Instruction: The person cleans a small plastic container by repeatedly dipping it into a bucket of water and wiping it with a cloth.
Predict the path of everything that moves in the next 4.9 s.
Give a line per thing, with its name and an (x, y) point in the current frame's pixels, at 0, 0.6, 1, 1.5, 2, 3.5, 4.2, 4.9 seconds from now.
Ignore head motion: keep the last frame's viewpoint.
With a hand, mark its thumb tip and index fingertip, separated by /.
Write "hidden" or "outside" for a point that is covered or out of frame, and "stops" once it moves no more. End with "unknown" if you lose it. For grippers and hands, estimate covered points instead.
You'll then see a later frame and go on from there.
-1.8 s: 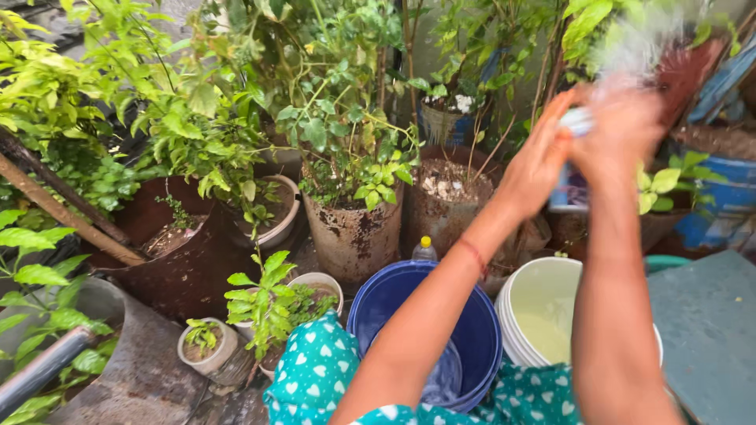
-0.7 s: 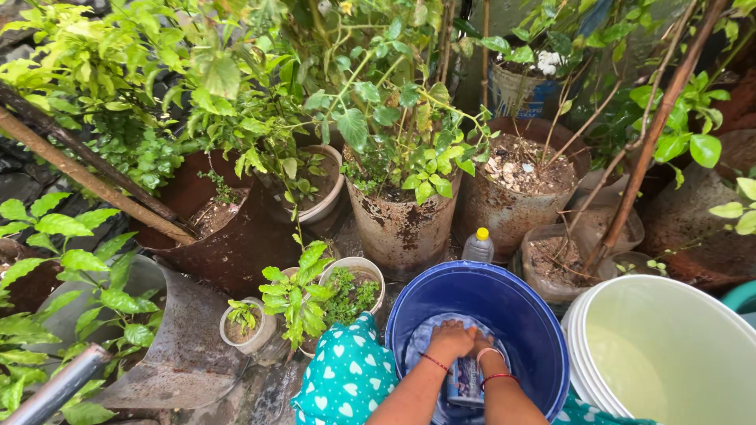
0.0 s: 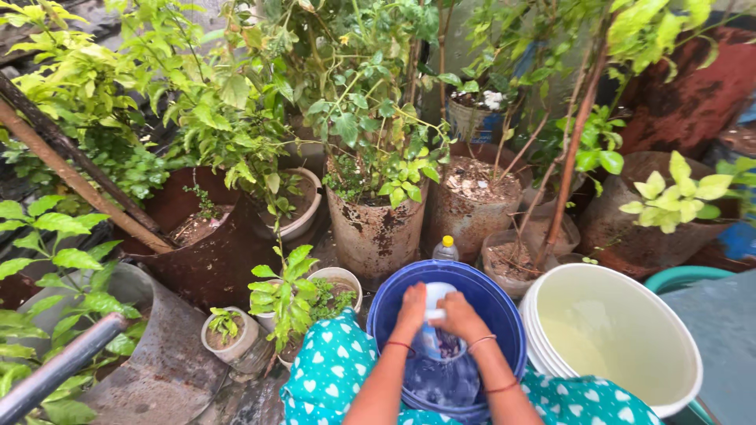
small blue and white plastic container: (439, 321) (533, 304) (724, 97) (468, 302) (437, 358) (457, 296) (678, 276) (450, 333)
left hand: (421, 282)/(421, 279) (481, 262)/(509, 229) (585, 90)/(597, 33) (436, 250)/(449, 251) (445, 311)/(434, 315) (426, 256)/(442, 248) (527, 213)/(557, 148) (430, 262)/(440, 269)
right hand: (431, 321)/(437, 308) (485, 321)/(533, 288) (612, 136)/(680, 91) (446, 274)/(458, 252) (428, 332)/(431, 325) (451, 298)/(457, 279) (592, 288)/(668, 262) (428, 308)/(433, 297)

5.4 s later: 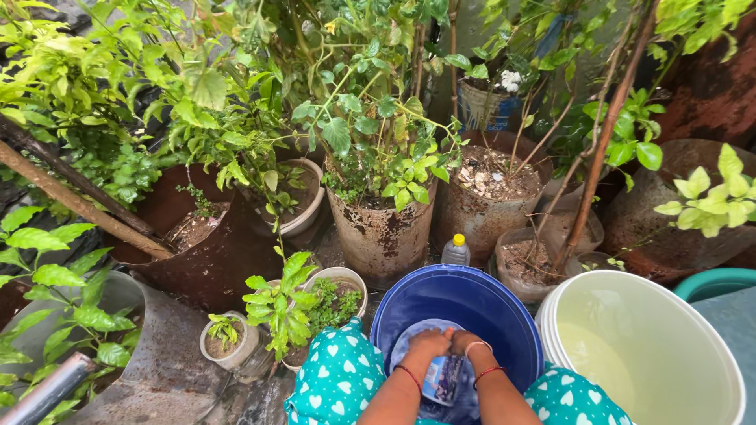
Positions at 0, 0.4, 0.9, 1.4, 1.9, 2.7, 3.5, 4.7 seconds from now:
small blue and white plastic container: (443, 375) (443, 373) (449, 361) (466, 327) (549, 375) (463, 345) (446, 363) (451, 381)
left hand: (451, 326)/(439, 331) (455, 328)/(443, 330) (446, 320)/(434, 318) (446, 292)/(451, 279) (482, 344)/(505, 262) (432, 271)/(438, 272) (460, 326)/(454, 321) (445, 328)/(433, 324)
right hand: (441, 356)/(446, 343) (438, 346)/(441, 343) (446, 351)/(444, 335) (461, 320)/(459, 303) (497, 385)/(592, 351) (440, 321)/(454, 288) (441, 364)/(448, 336) (445, 365)/(448, 352)

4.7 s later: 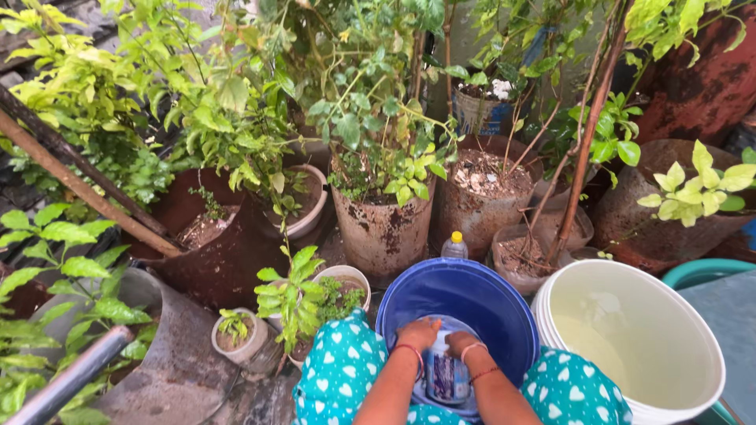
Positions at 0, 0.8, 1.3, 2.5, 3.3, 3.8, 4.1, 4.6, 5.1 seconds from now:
small blue and white plastic container: (448, 371) (445, 340) (495, 319) (475, 343) (459, 360) (457, 363) (458, 353) (464, 327) (507, 318)
left hand: (441, 319)/(429, 318) (440, 316)/(434, 314) (476, 291)/(474, 268) (460, 303)/(455, 299) (458, 330)/(452, 323) (457, 329)/(450, 323) (457, 322)/(451, 320) (451, 304)/(444, 297) (489, 286)/(486, 265)
right hand: (442, 356)/(444, 344) (450, 330)/(448, 327) (496, 326)/(503, 307) (451, 317)/(460, 308) (450, 338)/(446, 330) (446, 340)/(446, 330) (449, 333)/(449, 329) (458, 326)/(460, 315) (499, 316)/(513, 288)

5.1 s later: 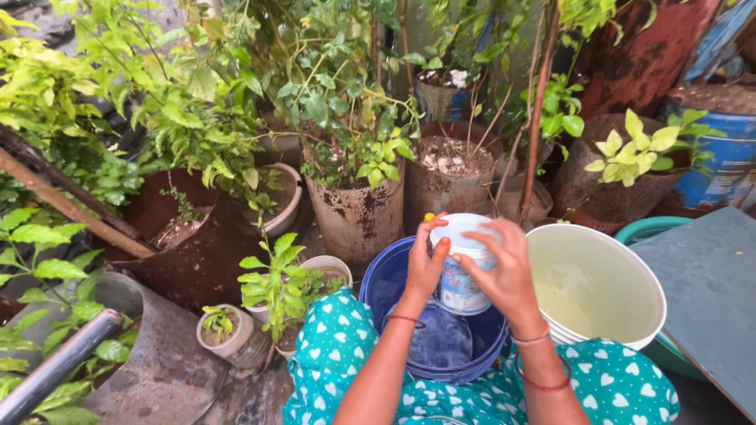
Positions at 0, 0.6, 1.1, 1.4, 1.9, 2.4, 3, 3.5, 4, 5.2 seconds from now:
small blue and white plastic container: (464, 266) (600, 282) (534, 248) (440, 296) (420, 342) (419, 343) (431, 291) (503, 267) (614, 92) (421, 344)
left hand: (447, 240)/(444, 224) (552, 257)/(580, 203) (502, 223)/(506, 216) (403, 249)/(417, 247) (419, 291)/(412, 292) (426, 290)/(419, 291) (417, 260)/(415, 252) (472, 225)/(476, 197) (508, 152)/(506, 124) (417, 314)/(415, 308)
right hand: (456, 263)/(466, 236) (563, 290)/(602, 274) (531, 219)/(552, 212) (428, 272)/(439, 262) (419, 320)/(421, 315) (413, 315)/(416, 314) (427, 282)/(427, 273) (482, 269)/(516, 217) (596, 80)/(646, 28) (415, 319)/(410, 315)

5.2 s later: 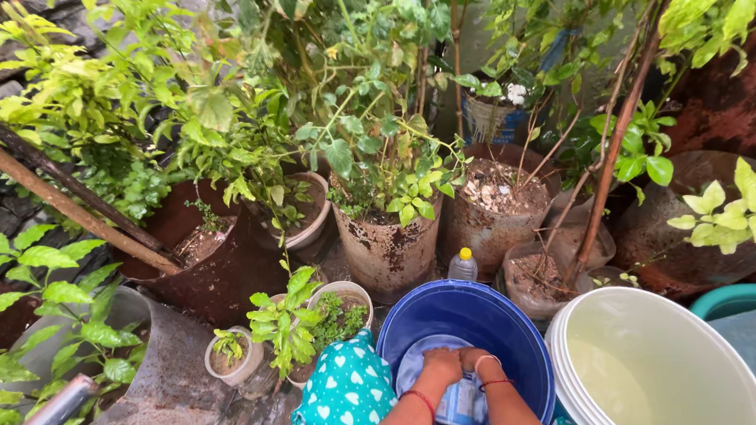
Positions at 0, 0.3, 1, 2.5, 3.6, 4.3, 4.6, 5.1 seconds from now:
small blue and white plastic container: (458, 396) (457, 390) (465, 351) (524, 180) (503, 174) (473, 367) (458, 387) (460, 383)
left hand: (456, 364)/(454, 354) (455, 360)/(456, 349) (454, 325)/(443, 315) (581, 150)/(572, 131) (484, 258)/(484, 247) (462, 310)/(456, 301) (466, 346)/(455, 337) (475, 345)/(468, 332)
right hand: (453, 368)/(448, 360) (450, 361)/(446, 355) (468, 355)/(459, 338) (601, 163)/(610, 129) (517, 179)/(525, 170) (477, 341)/(465, 322) (460, 357)/(461, 352) (461, 353)/(458, 344)

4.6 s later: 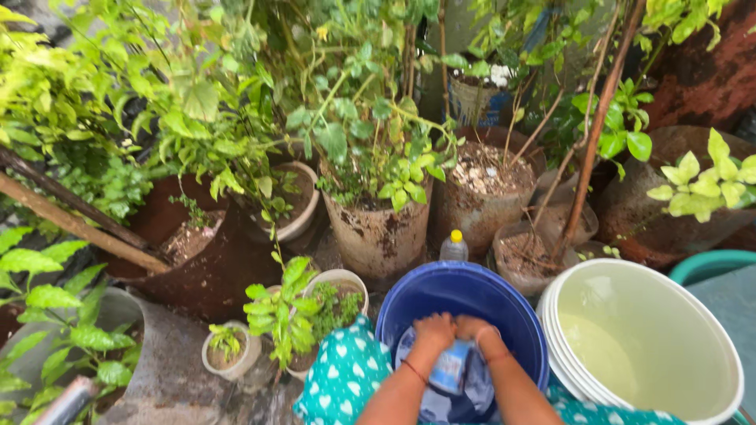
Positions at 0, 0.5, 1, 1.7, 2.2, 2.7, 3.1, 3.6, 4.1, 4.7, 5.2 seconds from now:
small blue and white plastic container: (449, 364) (450, 360) (463, 341) (515, 349) outside (725, 141) (499, 288) (446, 363) (445, 364) (444, 351) (470, 320)
left hand: (455, 324)/(444, 316) (464, 322)/(456, 311) (461, 309)/(450, 295) (486, 315)/(477, 274) outside/(655, 368) (690, 77)/(689, 29) (481, 246)/(489, 232) (447, 318)/(440, 312) (459, 328)/(452, 320) (456, 310)/(446, 301) (452, 292)/(455, 274)
right hand: (449, 335)/(450, 330) (450, 331)/(447, 323) (463, 329)/(462, 318) (502, 343)/(519, 317) outside (693, 82)/(748, 58) (491, 270)/(508, 254) (441, 349)/(442, 337) (446, 342)/(445, 338) (440, 334)/(438, 326) (467, 326)/(468, 310)

